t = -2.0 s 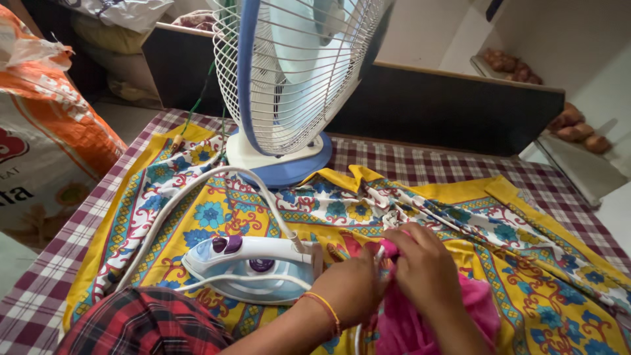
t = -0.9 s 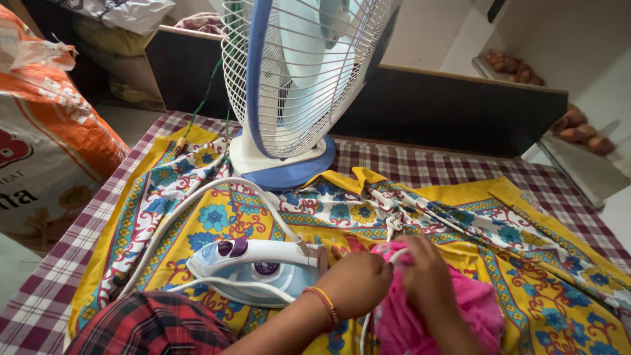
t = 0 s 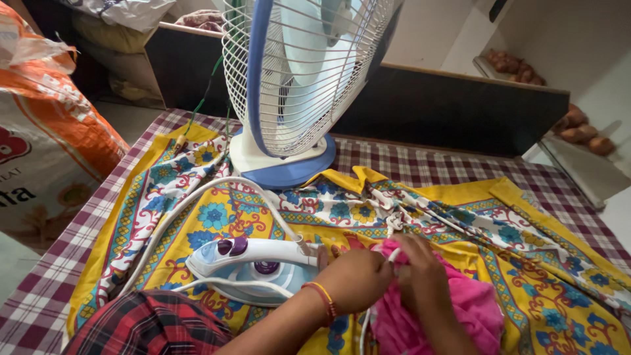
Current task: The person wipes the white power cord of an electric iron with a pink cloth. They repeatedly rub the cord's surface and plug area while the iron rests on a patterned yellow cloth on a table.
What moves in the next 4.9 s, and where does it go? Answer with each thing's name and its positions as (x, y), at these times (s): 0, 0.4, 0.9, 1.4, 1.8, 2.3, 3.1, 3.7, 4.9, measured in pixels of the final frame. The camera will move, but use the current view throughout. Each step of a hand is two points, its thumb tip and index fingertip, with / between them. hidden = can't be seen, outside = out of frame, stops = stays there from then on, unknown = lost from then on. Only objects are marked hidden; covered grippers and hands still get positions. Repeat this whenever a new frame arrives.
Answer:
pink cloth: (442, 304) (447, 300) (444, 297) (451, 297) (451, 298) (450, 301) (425, 270) (449, 292) (447, 313)
white iron power cord with plug: (274, 288) (275, 285) (270, 288) (273, 286) (273, 285) (272, 288) (264, 275) (259, 285) (243, 288)
left hand: (387, 266)/(377, 280) (388, 272)/(376, 277) (386, 270)/(374, 284) (382, 267)/(372, 280) (387, 261)/(375, 274) (382, 259)/(374, 269) (363, 253)/(360, 260) (372, 244)/(367, 251) (374, 260)/(375, 254)
right hand: (407, 262)/(395, 233) (390, 261)/(388, 238) (397, 265)/(390, 239) (396, 259)/(387, 238) (399, 259)/(388, 235) (386, 264)/(379, 244) (467, 232)/(458, 215) (393, 258)/(381, 236) (487, 255)/(498, 247)

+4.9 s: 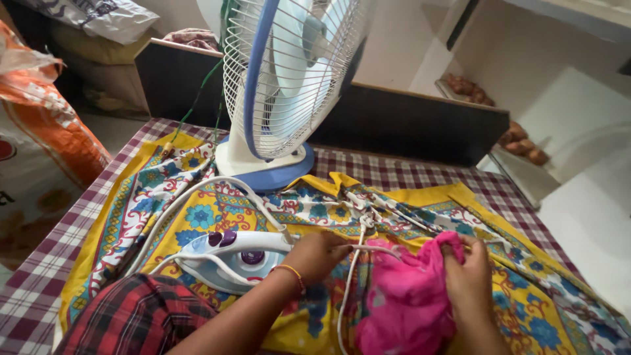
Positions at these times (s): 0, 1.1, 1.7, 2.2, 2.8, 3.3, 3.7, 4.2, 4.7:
pink cloth: (412, 296) (406, 303) (431, 301) (414, 321) (436, 315) (432, 325) (433, 326) stops
white iron power cord with plug: (237, 277) (243, 286) (244, 296) (244, 294) (246, 289) (243, 292) (244, 292) (246, 297) (245, 300)
left hand: (349, 249)/(350, 246) (337, 249)/(338, 252) (363, 271)/(361, 271) (372, 275)/(361, 286) (367, 260)/(359, 269) (372, 272)/(368, 276) (373, 272)/(372, 273) (382, 274)/(371, 283) (379, 277)/(368, 287)
right hand: (442, 244)/(452, 237) (433, 262)/(422, 255) (374, 286)/(366, 259) (397, 266)/(399, 253) (388, 276)/(381, 257) (376, 280)/(375, 263) (382, 275)/(375, 261) (390, 269)/(387, 254) (391, 273)/(389, 257)

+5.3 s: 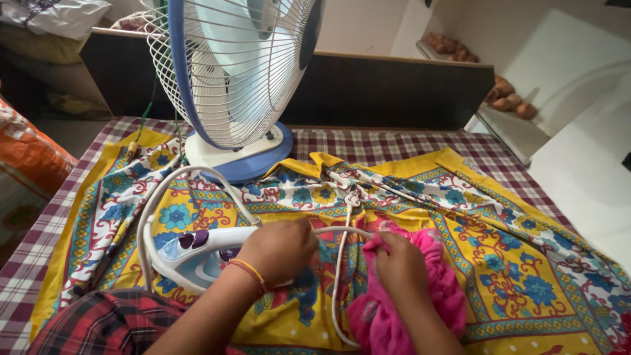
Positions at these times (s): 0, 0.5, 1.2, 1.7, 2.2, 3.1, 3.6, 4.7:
pink cloth: (419, 294) (406, 295) (397, 283) (383, 278) (379, 280) (377, 287) (381, 276) (381, 280)
white iron power cord with plug: (330, 230) (220, 279) (338, 215) (351, 222) (336, 223) (353, 226) (348, 239) (353, 226)
left hand: (315, 245)/(304, 249) (313, 199)/(308, 205) (328, 226)/(322, 232) (343, 232)/(344, 237) (343, 227)/(344, 231) (350, 238)/(359, 232) (354, 246)/(359, 255) (354, 235)/(355, 244)
right hand: (376, 245)/(372, 240) (410, 277)/(410, 263) (418, 230)/(432, 222) (399, 232)/(395, 207) (391, 243)/(396, 214) (364, 250)/(372, 235) (406, 233)/(396, 225) (394, 257)/(379, 252)

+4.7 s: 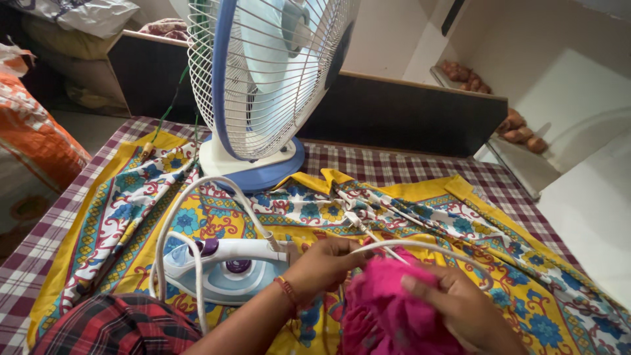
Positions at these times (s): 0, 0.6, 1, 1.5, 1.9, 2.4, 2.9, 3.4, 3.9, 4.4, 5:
pink cloth: (392, 306) (421, 307) (425, 306) (390, 309) (413, 300) (405, 284) (379, 289) (403, 308) (410, 313) (413, 312) (399, 310)
white iron power cord with plug: (367, 248) (416, 255) (405, 249) (340, 211) (337, 218) (351, 235) (201, 282) (184, 284) (178, 284) (182, 280) (177, 273)
left hand: (368, 257)/(367, 266) (366, 256)/(368, 266) (374, 254)/(372, 255) (326, 217)/(325, 231) (327, 221)/(325, 234) (338, 240)/(344, 248) (356, 246)/(350, 271) (350, 263)/(348, 265) (352, 253)/(347, 260) (346, 245)/(338, 254) (297, 243)/(300, 219)
right hand: (408, 284)/(391, 277) (369, 272)/(360, 243) (383, 267)/(377, 245) (397, 284)/(395, 263) (357, 303)/(367, 301) (429, 246)/(415, 229) (396, 244)/(402, 238) (380, 269)/(369, 241) (378, 261)/(392, 250) (386, 259)/(395, 244) (406, 258)/(398, 234)

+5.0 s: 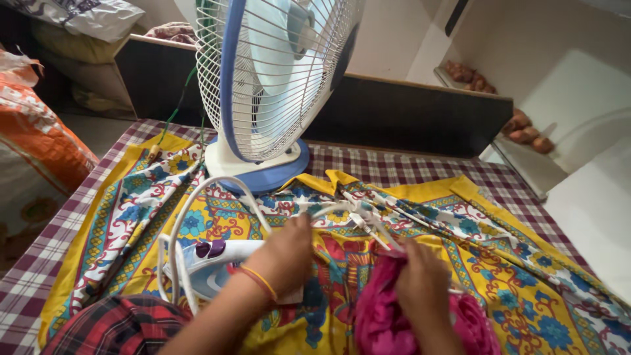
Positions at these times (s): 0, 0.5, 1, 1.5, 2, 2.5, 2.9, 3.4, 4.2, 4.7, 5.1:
pink cloth: (404, 314) (417, 304) (417, 311) (422, 311) (401, 310) (411, 305) (422, 307) (419, 307) (416, 305) (397, 304) (407, 303)
white iron power cord with plug: (182, 276) (235, 282) (220, 271) (211, 266) (208, 268) (210, 277) (221, 284) (217, 285) (212, 287) (200, 263) (195, 262)
left hand: (302, 246)/(304, 222) (350, 263)/(356, 247) (367, 260)/(350, 267) (357, 267)/(344, 272) (350, 260)/(344, 267) (342, 262)/(335, 265) (364, 270)/(353, 280) (358, 265)/(349, 276) (352, 259)/(347, 259) (325, 255)/(322, 246) (347, 250)/(330, 243)
right hand: (411, 261)/(403, 238) (371, 278)/(369, 252) (391, 262)/(388, 242) (377, 267)/(356, 248) (401, 257)/(401, 241) (342, 283)/(354, 246) (385, 261)/(386, 239) (374, 273)/(364, 247) (369, 274)/(361, 247) (405, 266)/(405, 250) (388, 261)/(392, 225)

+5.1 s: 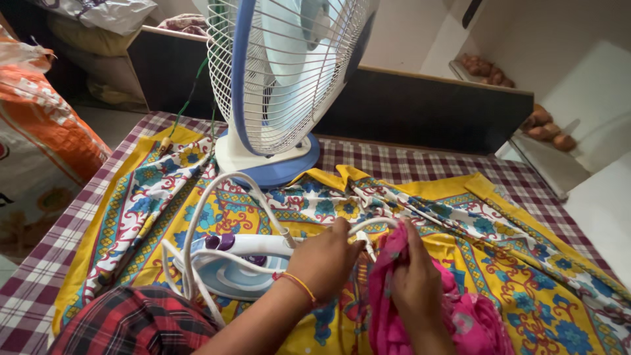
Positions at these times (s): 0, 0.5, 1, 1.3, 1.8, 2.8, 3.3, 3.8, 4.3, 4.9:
pink cloth: (424, 301) (434, 306) (413, 308) (411, 309) (412, 333) (440, 325) (437, 323) (428, 321) (410, 326) (411, 326)
white iron power cord with plug: (209, 254) (208, 251) (203, 250) (206, 247) (186, 278) (201, 280) (199, 291) (201, 295) (201, 298) (197, 289)
left hand: (362, 245)/(344, 238) (372, 245)/(365, 231) (351, 216)/(350, 219) (316, 264)/(312, 263) (345, 276)/(337, 287) (363, 287)/(356, 309) (360, 282)/(364, 284) (360, 284)/(363, 270) (356, 298)/(354, 267) (357, 297)/(358, 250)
right hand: (405, 257)/(409, 221) (396, 249)/(401, 254) (422, 254)/(428, 238) (437, 256)/(426, 233) (440, 279)/(422, 257) (367, 287)/(372, 261) (383, 290)/(372, 256) (407, 258)/(411, 235) (359, 302)/(357, 260) (375, 285)/(370, 272)

